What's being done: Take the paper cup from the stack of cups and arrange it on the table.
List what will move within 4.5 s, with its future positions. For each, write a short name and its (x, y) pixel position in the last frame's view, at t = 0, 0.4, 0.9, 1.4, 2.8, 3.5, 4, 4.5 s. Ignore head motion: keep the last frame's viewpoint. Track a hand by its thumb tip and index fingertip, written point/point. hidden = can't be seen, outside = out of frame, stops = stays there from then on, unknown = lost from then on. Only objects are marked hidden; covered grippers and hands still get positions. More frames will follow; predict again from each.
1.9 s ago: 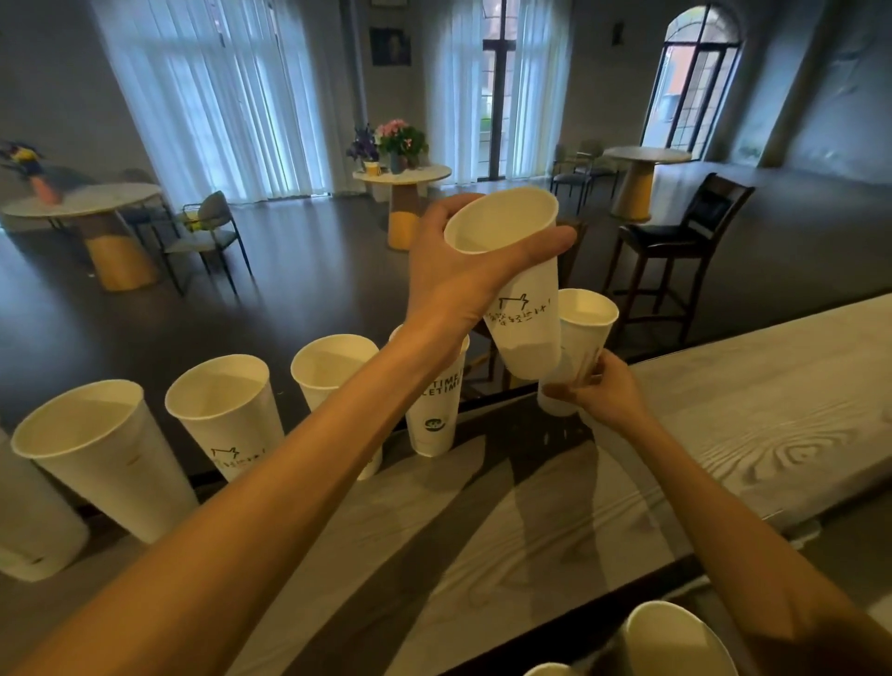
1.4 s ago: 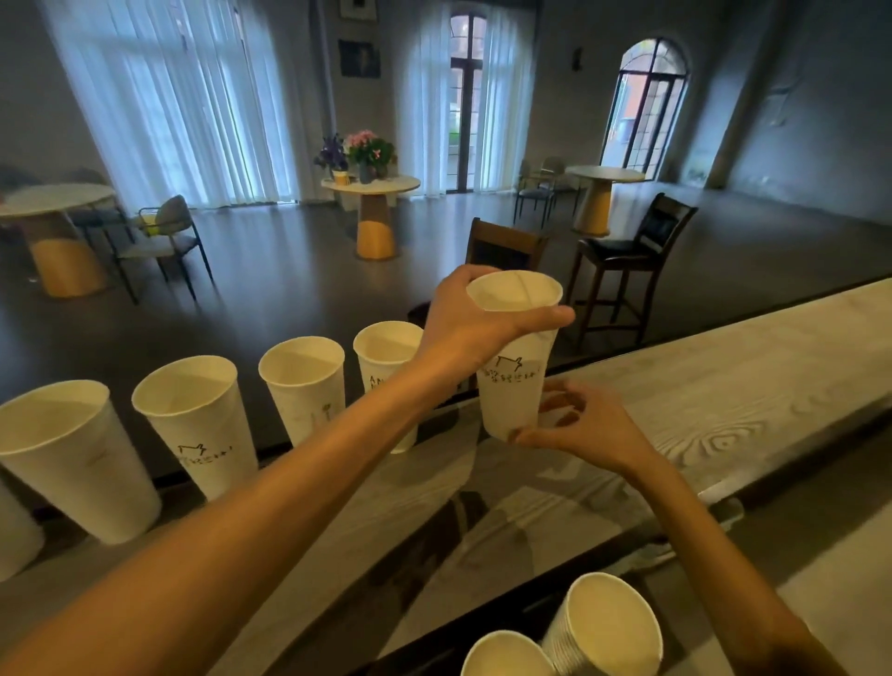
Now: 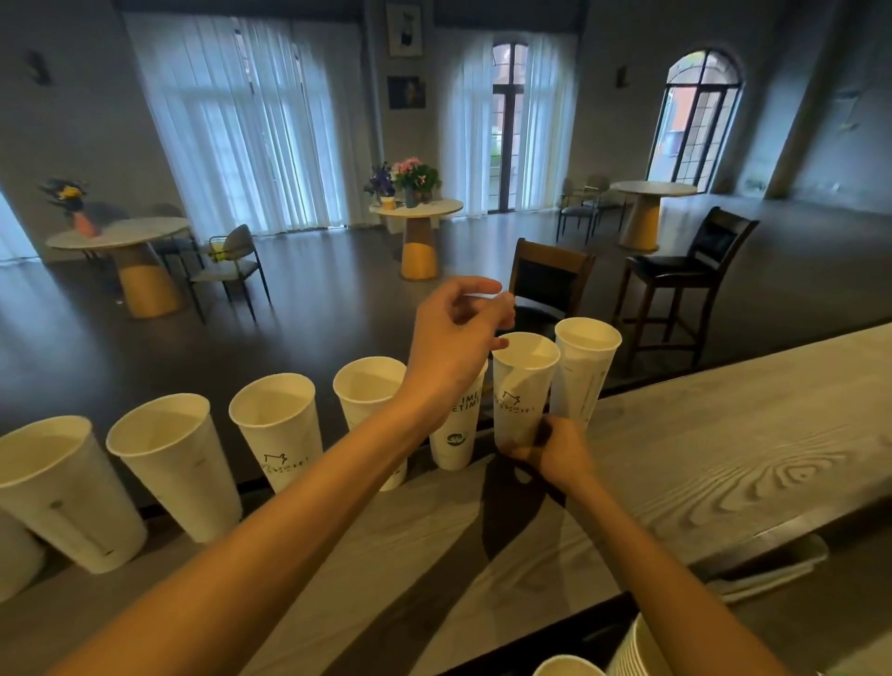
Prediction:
white paper cup with cat logo: (520, 393) (519, 412) (519, 412) (519, 412) hidden hidden hidden hidden
stack of white paper cups: (569, 668) (569, 668) outside outside outside outside outside hidden
left hand: (502, 296)/(496, 284) (567, 375)/(573, 368) outside/(602, 633) outside unknown
right hand: (504, 450)/(523, 422) (544, 459)/(555, 447) (652, 655)/(662, 614) outside unknown

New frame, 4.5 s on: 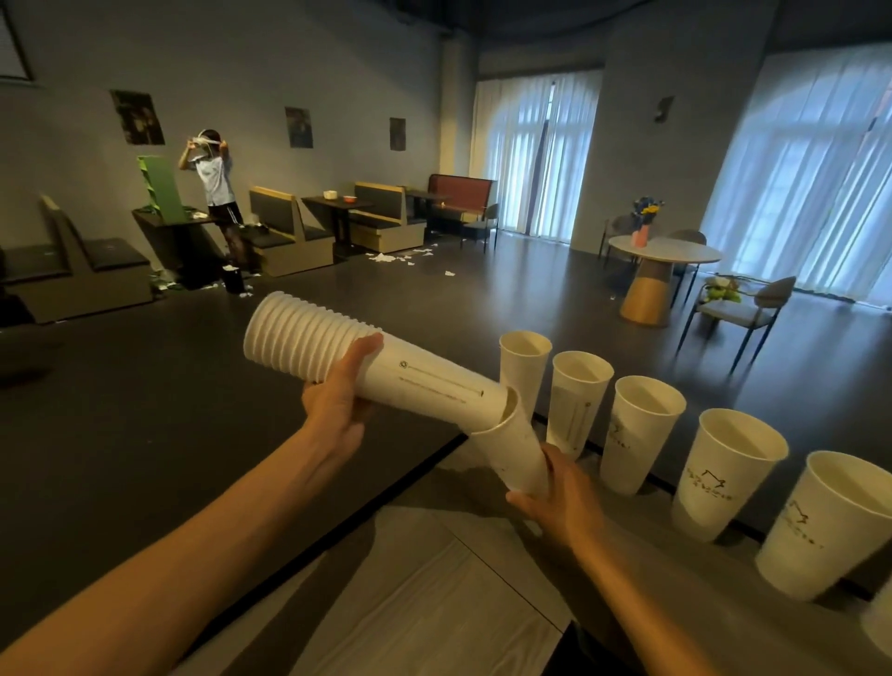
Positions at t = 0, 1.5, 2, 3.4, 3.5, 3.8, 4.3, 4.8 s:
stack of white paper cups: (374, 362) (395, 390) (443, 429) (378, 399) (379, 399) (381, 400) (438, 428) (512, 459)
white paper cup with cat logo: (513, 449) (480, 391) stops
white paper cup with small print: hidden hidden hidden (538, 461) (541, 456) (537, 444) (551, 419) (551, 419)
left hand: (380, 349)/(343, 357) (395, 366)/(376, 368) (446, 400)/(427, 398) (374, 374)/(353, 384) (376, 374)/(355, 382) (379, 373)/(359, 378) (435, 393)/(425, 396) (513, 427)/(482, 415)
right hand: (506, 497)/(529, 449) (457, 462)/(478, 436) (514, 434)/(493, 460) (512, 501)/(548, 447) (513, 493)/(551, 443) (509, 483)/(549, 437) (522, 500)/(539, 476) (573, 459)/(550, 475)

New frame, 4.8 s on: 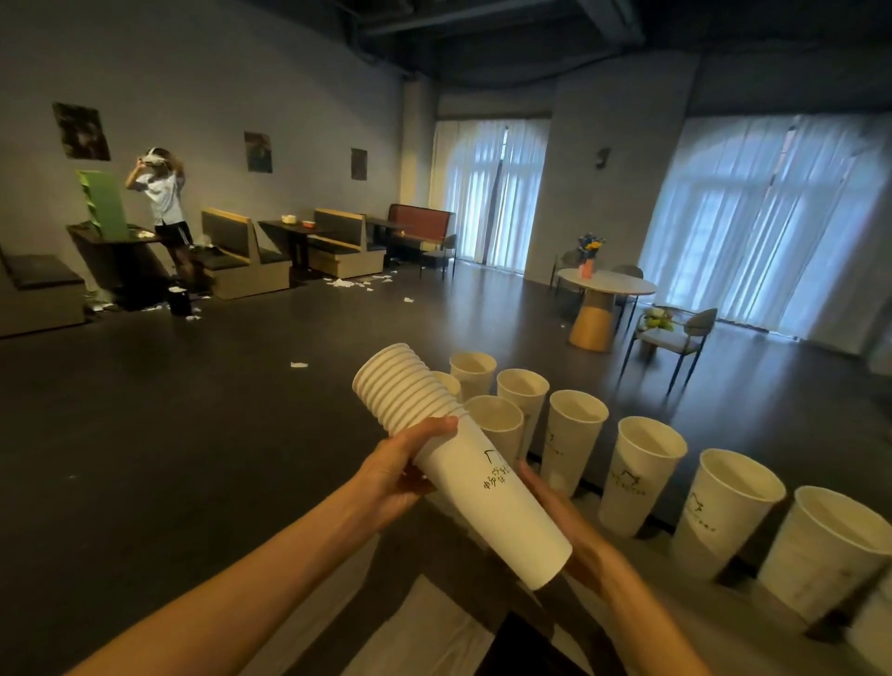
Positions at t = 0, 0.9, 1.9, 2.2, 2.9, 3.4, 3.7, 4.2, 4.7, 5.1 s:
stack of white paper cups: (460, 463) (422, 410) (447, 439) (479, 467) (547, 515) (515, 451) (505, 454) (565, 503) (730, 625) (698, 558)
white paper cup with cat logo: hidden (556, 539) (572, 488) (603, 510) stops
white paper cup with cat logo: hidden hidden hidden hidden hidden (673, 585) (678, 564) (660, 520) (704, 580) (763, 661)
left hand: (460, 432)/(435, 425) (449, 394)/(404, 400) (438, 397)/(428, 406) (477, 426)/(457, 422) (587, 483)/(517, 447) (534, 426)/(481, 424) (511, 423)/(475, 423) (561, 451)/(528, 446) (767, 581)/(679, 523) (792, 565)/(679, 505)
right hand: (515, 463)/(497, 481) (519, 556)/(546, 485) (535, 552)/(564, 503) (567, 549)/(566, 557) (575, 579)/(561, 548) (616, 613)/(644, 535) (623, 579)/(666, 521) (613, 581)/(637, 548) outside/(715, 658) outside/(753, 623)

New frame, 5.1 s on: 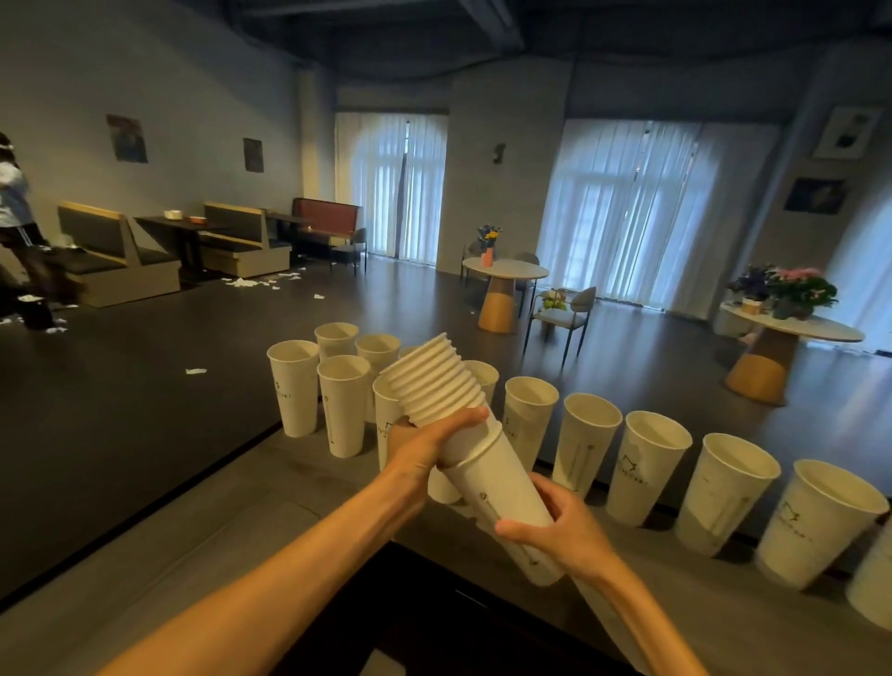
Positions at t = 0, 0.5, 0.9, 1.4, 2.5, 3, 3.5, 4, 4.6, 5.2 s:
stack of white paper cups: (457, 432) (393, 378) (401, 402) (486, 481) (435, 436) (437, 438) (522, 504) (522, 557) (533, 491) (519, 486)
white paper cup with small print: (505, 505) (521, 480) (512, 464) (519, 461) stops
white paper cup with cat logo: hidden hidden hidden hidden (598, 539) (574, 497) (586, 484) stops
white paper cup with cat logo: hidden hidden hidden hidden hidden hidden hidden hidden (657, 628) (697, 563)
left hand: (489, 414)/(454, 403) (389, 342)/(371, 360) (387, 357)/(379, 375) (486, 436)/(477, 425) (437, 394)/(423, 404) (426, 393)/(427, 400) (510, 449)/(510, 441) (524, 508)/(526, 489) (593, 501)/(559, 468) (528, 456)/(488, 439)
right hand: (495, 521)/(506, 477) (499, 503)/(536, 454) (484, 492)/(523, 449) (548, 471)/(525, 499) (566, 565)/(611, 508) (545, 522)/(589, 484) (595, 542)/(584, 567) (555, 586)/(529, 595) (629, 660)/(638, 559) (655, 583)/(690, 528)

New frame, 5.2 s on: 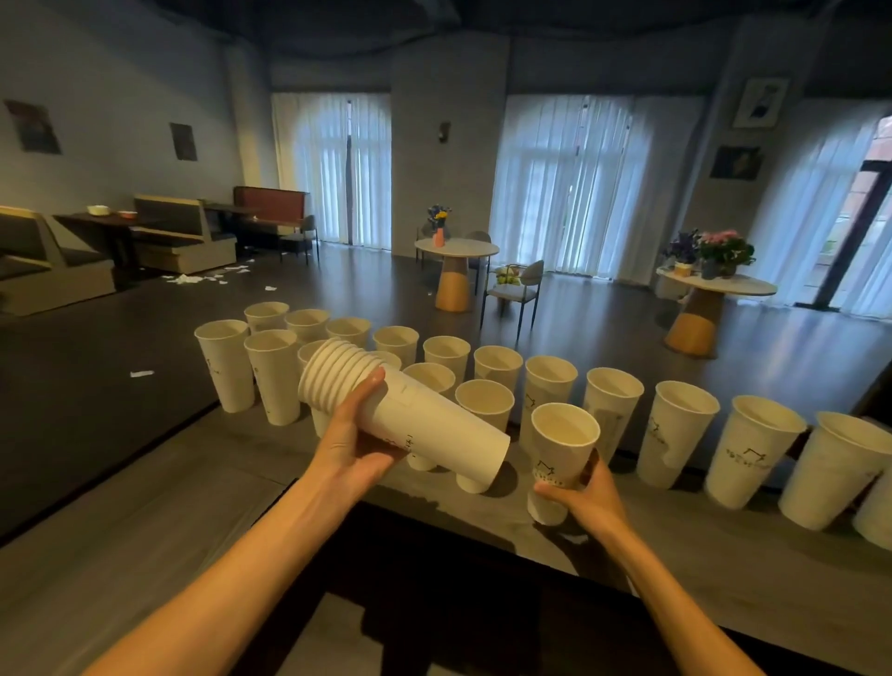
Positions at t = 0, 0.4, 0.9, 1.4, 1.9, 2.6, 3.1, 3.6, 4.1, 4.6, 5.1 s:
stack of white paper cups: (404, 413) (426, 418) (522, 452) (574, 472) (522, 397) (538, 438) (658, 499) (714, 517) (608, 401) (642, 456) (792, 575)
white paper cup with small print: hidden hidden hidden hidden (644, 486) (615, 456) (633, 461) stops
white paper cup with ANYTIME NICETIME print: hidden hidden hidden hidden hidden hidden hidden (737, 554) (720, 504) (686, 472) (738, 475)
left hand: (396, 380)/(387, 383) (406, 375)/(410, 385) (516, 410)/(511, 400) (586, 426)/(557, 414) (512, 359)/(499, 367) (525, 380)/(507, 393) (665, 447)/(621, 433) (747, 475)/(687, 441) (603, 358)/(571, 365) (638, 395)/(597, 398) (838, 513)/(729, 474)
right hand: (533, 486)/(568, 444) (526, 474)/(562, 441) (575, 469)/(568, 494) (596, 502)/(569, 492) (621, 525)/(652, 462) (591, 504)/(619, 468) (702, 481)/(658, 512) (757, 560)/(700, 528) (700, 538)/(729, 487) (673, 529)/(696, 489) (816, 543)/(727, 568)

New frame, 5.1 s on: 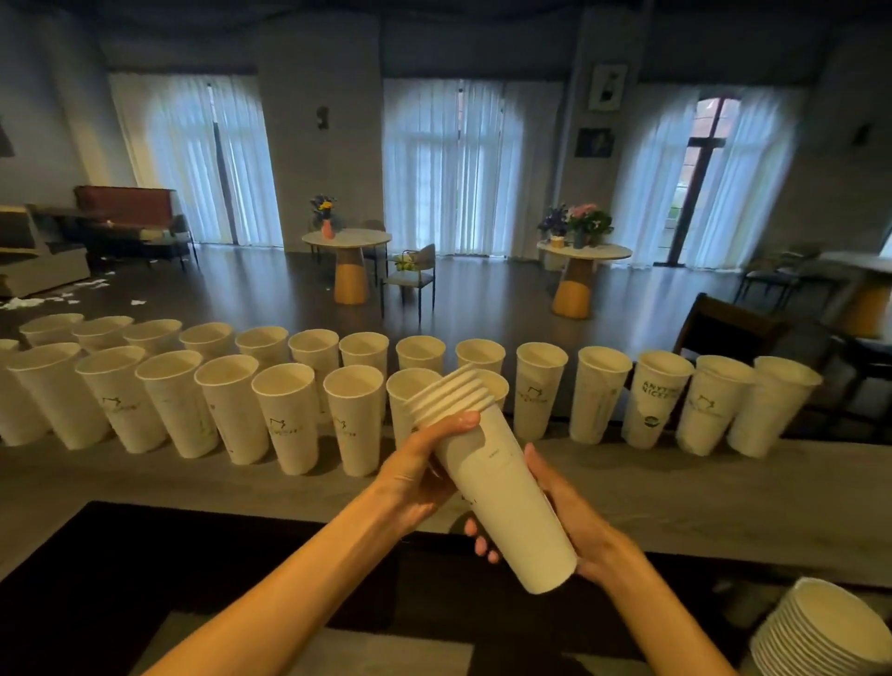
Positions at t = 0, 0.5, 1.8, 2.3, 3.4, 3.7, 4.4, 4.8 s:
stack of white paper cups: (493, 479) (452, 406) (599, 457) (600, 404) (694, 429) (755, 462) (663, 347) (713, 385)
white paper cup with small print: hidden (520, 491) (589, 441) stops
white paper cup with small print: hidden hidden hidden (643, 476) (618, 453) stops
white paper cup with cat logo: hidden hidden hidden hidden hidden hidden (720, 462) (701, 438)
left hand: (487, 420)/(466, 407) (471, 396)/(460, 376) (599, 400)/(566, 391) (652, 397)/(593, 373) (690, 371)/(646, 363) (768, 396)/(722, 378) (640, 292)/(613, 301) (717, 317)/(657, 327)
right hand: (513, 450)/(464, 486) (495, 521)/(520, 462) (617, 435)/(585, 462) (641, 504)/(634, 449) (689, 457)/(689, 464) (786, 450)/(706, 469) (704, 491)/(719, 441) (685, 479)/(695, 439)

